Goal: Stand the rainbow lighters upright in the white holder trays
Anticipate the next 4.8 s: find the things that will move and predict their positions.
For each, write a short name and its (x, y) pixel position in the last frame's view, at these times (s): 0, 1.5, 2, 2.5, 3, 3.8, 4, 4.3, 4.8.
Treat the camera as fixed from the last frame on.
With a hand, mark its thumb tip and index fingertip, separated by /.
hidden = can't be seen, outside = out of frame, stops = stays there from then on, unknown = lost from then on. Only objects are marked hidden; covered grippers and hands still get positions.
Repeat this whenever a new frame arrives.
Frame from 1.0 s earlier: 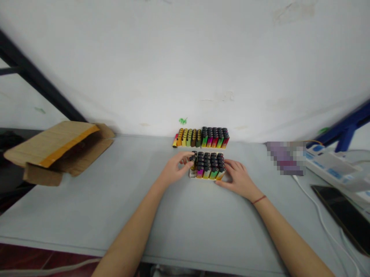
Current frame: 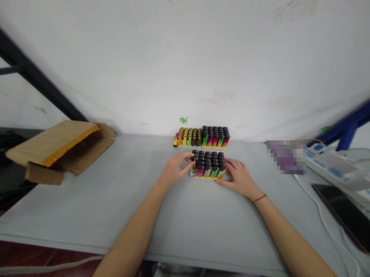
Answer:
red and yellow lighter: hidden (171, 140) (174, 150) (177, 154) (178, 153) (171, 155) stops
left hand: (193, 163)/(194, 158) (178, 144)/(176, 143) (181, 148)/(178, 148) (173, 144)/(181, 155) (183, 147)/(178, 149) (167, 149)/(171, 157) (167, 148)/(171, 157) (165, 146)/(171, 157) (167, 145)/(175, 156)

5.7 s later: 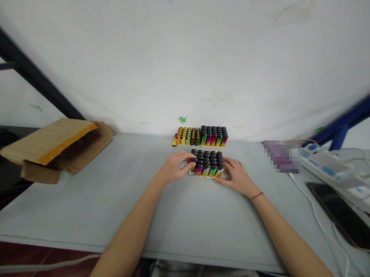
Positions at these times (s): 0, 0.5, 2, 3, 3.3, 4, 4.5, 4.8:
red and yellow lighter: (175, 140) (175, 140) (174, 149) (175, 155) (175, 156) (178, 155) (183, 162) (190, 167)
left hand: (195, 163)/(197, 161) (192, 163)/(192, 161) (179, 146)/(178, 149) (173, 149)/(176, 157) (172, 147)/(176, 158) (179, 147)/(180, 154) (185, 162)/(186, 161) (191, 169)/(192, 165)

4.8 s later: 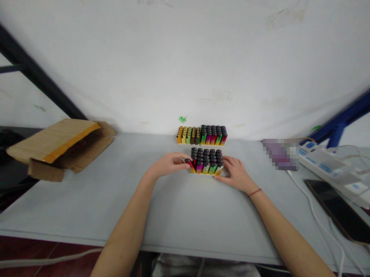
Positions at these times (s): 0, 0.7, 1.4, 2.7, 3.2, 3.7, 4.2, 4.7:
white holder tray of rainbow lighters: (206, 162) (207, 163) (234, 161) (238, 138) stops
left hand: (191, 167)/(192, 163) (188, 166)/(185, 162) (185, 163)/(184, 161) (190, 161)/(192, 162) (208, 168)/(208, 158) (205, 168)/(205, 159) (205, 168)/(204, 159) unknown
right hand: (214, 176)/(218, 162) (213, 178)/(216, 155) (236, 174)/(239, 158) (241, 148)/(252, 141) (210, 167)/(211, 155) stops

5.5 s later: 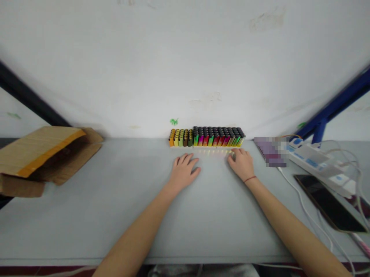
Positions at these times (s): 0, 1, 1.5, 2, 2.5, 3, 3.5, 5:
white holder tray of rainbow lighters: (230, 138) (230, 138) (230, 139) (230, 141) (239, 159) (205, 176) (200, 177) (200, 177)
bunch of yellow, red and green lighters: hidden hidden hidden hidden hidden hidden (186, 178) (168, 163)
left hand: (198, 168)/(198, 160) (198, 168)/(198, 160) (198, 168)/(197, 160) (198, 168)/(198, 160) (201, 173)/(198, 159) (200, 189)/(199, 164) (194, 182)/(198, 165) (165, 162)/(164, 163)

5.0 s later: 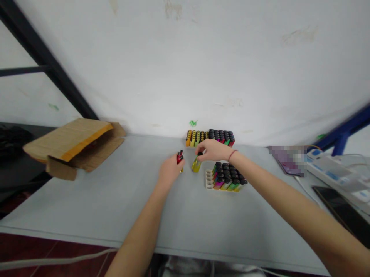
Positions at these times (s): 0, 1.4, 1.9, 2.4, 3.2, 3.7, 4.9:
bunch of yellow, red and green lighters: (188, 161) (170, 146) (175, 145) (175, 143) stops
left hand: (183, 160)/(181, 161) (177, 157)/(177, 148) (176, 155)/(178, 146) (174, 150)/(176, 145) (199, 169)/(200, 155) (216, 183)/(218, 165) (218, 176)/(217, 166)
right hand: (200, 160)/(196, 157) (179, 158)/(176, 155) (218, 191)/(210, 185) (214, 200)/(207, 175) (220, 192)/(211, 162) (223, 182)/(215, 159) (224, 171)/(219, 167)

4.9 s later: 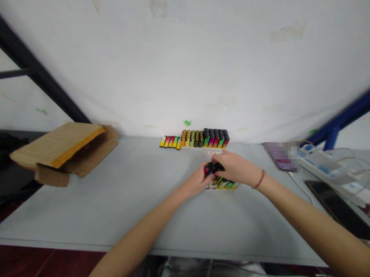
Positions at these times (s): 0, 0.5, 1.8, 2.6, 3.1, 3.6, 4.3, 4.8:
bunch of purple, blue and green lighters: (211, 172) (184, 153) (169, 159) (170, 157) stops
left hand: (213, 175)/(212, 165) (186, 151)/(183, 150) (163, 159)/(166, 155) (173, 167)/(174, 155) (170, 163)/(173, 156) (227, 197)/(223, 164) (224, 180)/(220, 169) (223, 175)/(222, 164)
right hand: (219, 170)/(214, 166) (190, 152)/(184, 148) (169, 164)/(171, 159) (175, 160)/(176, 159) (177, 166)/(174, 156) (228, 186)/(224, 157) (224, 176)/(216, 163) (222, 171)/(215, 167)

